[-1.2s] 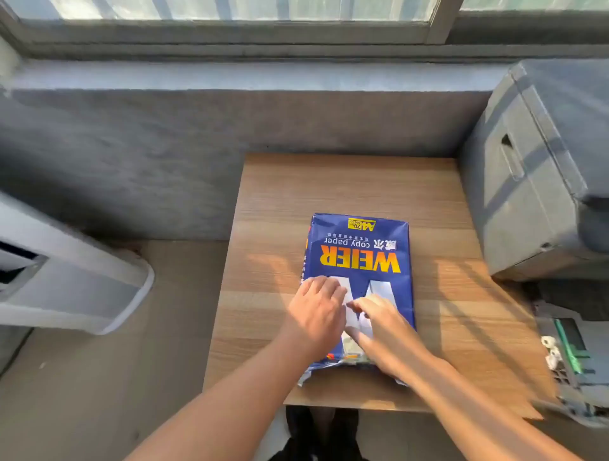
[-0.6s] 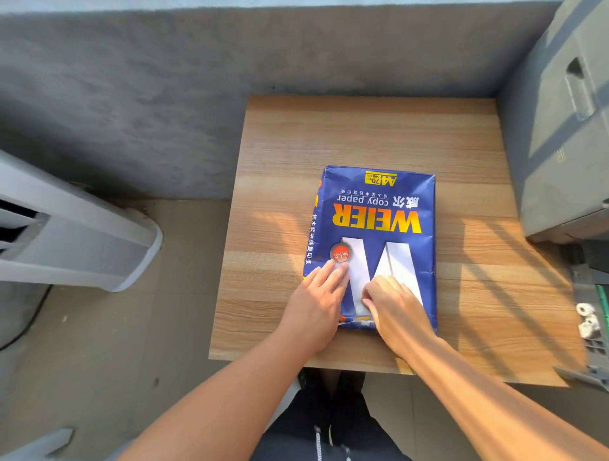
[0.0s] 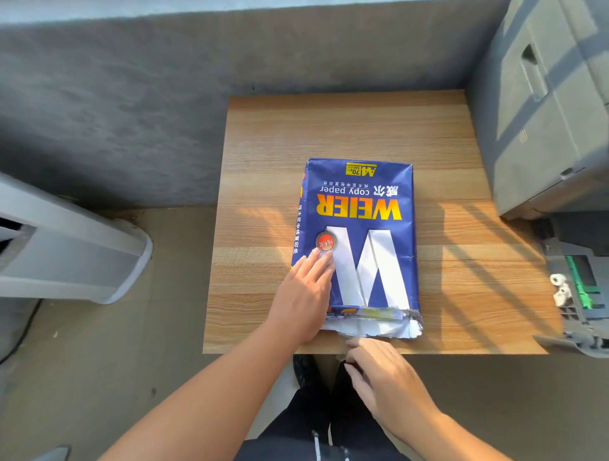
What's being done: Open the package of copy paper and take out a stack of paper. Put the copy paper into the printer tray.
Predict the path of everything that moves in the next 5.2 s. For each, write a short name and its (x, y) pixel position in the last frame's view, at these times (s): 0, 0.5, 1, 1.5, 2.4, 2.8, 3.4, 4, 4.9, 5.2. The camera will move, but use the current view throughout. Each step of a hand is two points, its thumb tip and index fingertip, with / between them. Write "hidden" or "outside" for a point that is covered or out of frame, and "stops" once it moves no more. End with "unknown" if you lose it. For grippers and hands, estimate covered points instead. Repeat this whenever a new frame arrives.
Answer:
stack of white paper: hidden hidden hidden (364, 331) (354, 378) (397, 459) outside outside outside outside
left hand: (323, 286)/(327, 271) (316, 287)/(321, 253) (319, 285)/(321, 257) (314, 286)/(318, 261) (293, 352)/(300, 331) (313, 435)/(314, 399) outside/(543, 456) outside outside/(600, 307) outside/(604, 310)
right hand: (351, 368)/(352, 369) (398, 314)/(403, 314) (393, 310)/(397, 314) (405, 351)/(393, 332) (399, 377)/(405, 338) outside/(442, 412) outside outside outside outside

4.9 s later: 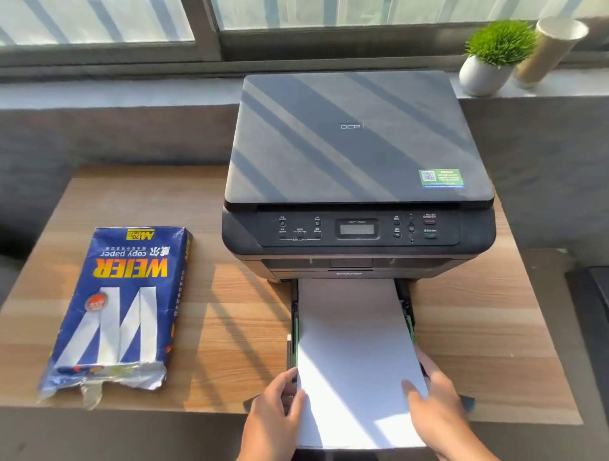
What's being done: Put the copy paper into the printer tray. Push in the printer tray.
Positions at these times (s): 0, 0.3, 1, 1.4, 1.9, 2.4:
stack of white paper: (356, 359) (346, 326) (352, 325) (352, 325) (352, 325) hidden
printer paper tray: (352, 347) (352, 347) (352, 347) (352, 347) (355, 349) (344, 285)
left hand: (303, 392)/(298, 370) (304, 393)/(300, 372) (299, 348)/(296, 319) (311, 355)/(306, 333) (320, 445)/(320, 430) (312, 308)/(313, 276)
right hand: (407, 382)/(408, 345) (390, 331)/(398, 303) (413, 349)/(413, 350) (409, 344)/(408, 344) (392, 411)/(403, 459) (374, 315)/(371, 279)

